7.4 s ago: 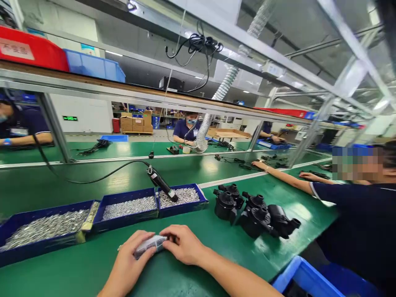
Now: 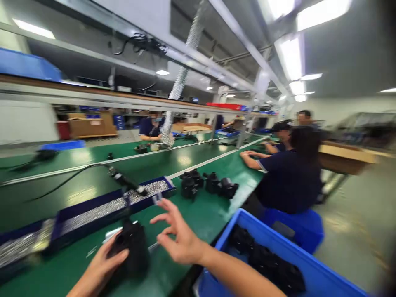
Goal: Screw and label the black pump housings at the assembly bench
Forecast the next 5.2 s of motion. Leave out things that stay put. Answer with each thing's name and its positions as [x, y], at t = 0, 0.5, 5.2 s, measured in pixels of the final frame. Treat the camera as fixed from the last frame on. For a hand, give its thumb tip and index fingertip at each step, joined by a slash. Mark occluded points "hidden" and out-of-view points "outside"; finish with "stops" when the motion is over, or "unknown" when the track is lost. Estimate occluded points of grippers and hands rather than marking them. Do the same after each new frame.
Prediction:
small silver label: [153, 247] [135, 264] hidden
small silver label: [155, 200] [148, 207] hidden
small silver label: [159, 197] [151, 205] hidden
left hand: [133, 240]/[133, 229] [125, 258]/[133, 233] unknown
right hand: [157, 242]/[161, 202] [143, 251]/[152, 209] [211, 195]/[219, 178]

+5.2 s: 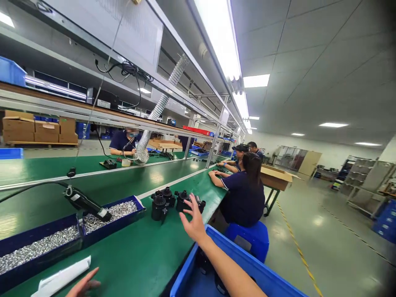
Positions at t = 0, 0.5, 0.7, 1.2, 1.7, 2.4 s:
black pump housing: [159, 208] [153, 222] [112, 278] outside [81, 296] [81, 294]
small silver label: hidden hidden hidden [111, 264] outside outside
small silver label: hidden hidden [117, 229] [120, 227] [108, 245] [103, 248]
right hand: [183, 214]/[191, 196] [149, 212]/[160, 190] [108, 289]/[119, 231] [117, 250]/[124, 231] [93, 296]/[111, 249] outside/[105, 253]

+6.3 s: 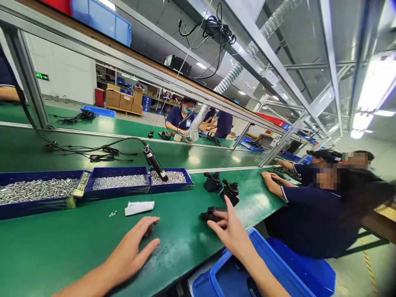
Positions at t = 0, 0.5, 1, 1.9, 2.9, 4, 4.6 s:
black pump housing: [217, 219] [213, 225] [157, 237] [157, 232] [155, 233] [169, 251] [255, 269]
small silver label: hidden hidden [177, 201] [163, 246] [161, 248] [169, 276] hidden
left hand: [155, 239]/[160, 221] [156, 241]/[161, 220] [164, 275]/[151, 212] [154, 249]/[157, 219] [155, 249]/[159, 220] [149, 256]/[171, 267] [156, 240]/[163, 224]
right hand: [212, 218]/[226, 196] [211, 219]/[220, 199] [168, 238]/[178, 206] [165, 234]/[170, 248] [169, 238]/[171, 221] [174, 237]/[169, 223] [250, 246]/[273, 266]

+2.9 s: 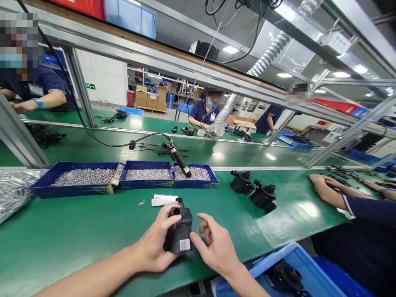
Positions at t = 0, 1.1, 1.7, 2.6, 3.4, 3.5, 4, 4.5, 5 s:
folded label sheet: [164, 200] [164, 200] [164, 200] [164, 200] [165, 198] [167, 196] [168, 203] [169, 207] [169, 209]
black pump housing: [179, 230] [190, 249] outside [280, 291] hidden hidden hidden hidden hidden
small silver label: [184, 245] [192, 277] hidden hidden hidden hidden hidden hidden hidden
left hand: [179, 244]/[183, 218] [173, 250]/[194, 269] [180, 236]/[186, 221] [172, 218]/[171, 198] [157, 202]/[164, 193] [160, 200]/[165, 192] [167, 207]/[169, 195] [168, 203]/[169, 206] [168, 201]/[167, 209]
right hand: [192, 236]/[195, 219] [198, 237]/[193, 221] [295, 268]/outside [278, 292]/[282, 291] [182, 202]/[180, 196] [180, 202]/[179, 196] [177, 201]/[176, 199] [177, 201]/[178, 205] [179, 202]/[177, 202]

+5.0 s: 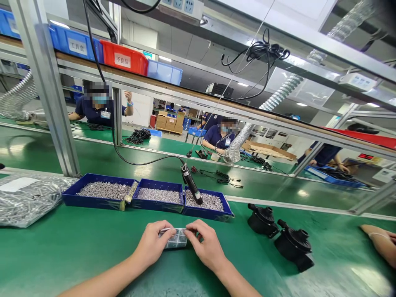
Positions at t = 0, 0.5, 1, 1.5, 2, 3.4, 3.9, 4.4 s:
folded label sheet: [176, 238] [178, 244] [176, 241] [171, 217] stops
black pump housing: [263, 221] [263, 221] [263, 221] [263, 221] [256, 236] [179, 237] stops
small silver label: hidden hidden [186, 211] [235, 206] [276, 201] [196, 215] [199, 213] [196, 215]
left hand: [175, 228]/[174, 238] [178, 231]/[175, 241] [176, 226]/[173, 237] [171, 230]/[175, 217] [176, 246]/[182, 236] [175, 225]/[180, 217] stops
right hand: [187, 231]/[185, 231] [186, 236]/[186, 216] [188, 233]/[187, 218] [237, 202]/[249, 189] [255, 208]/[275, 201] [195, 239]/[206, 214] [194, 243]/[200, 220] [191, 246]/[197, 222]

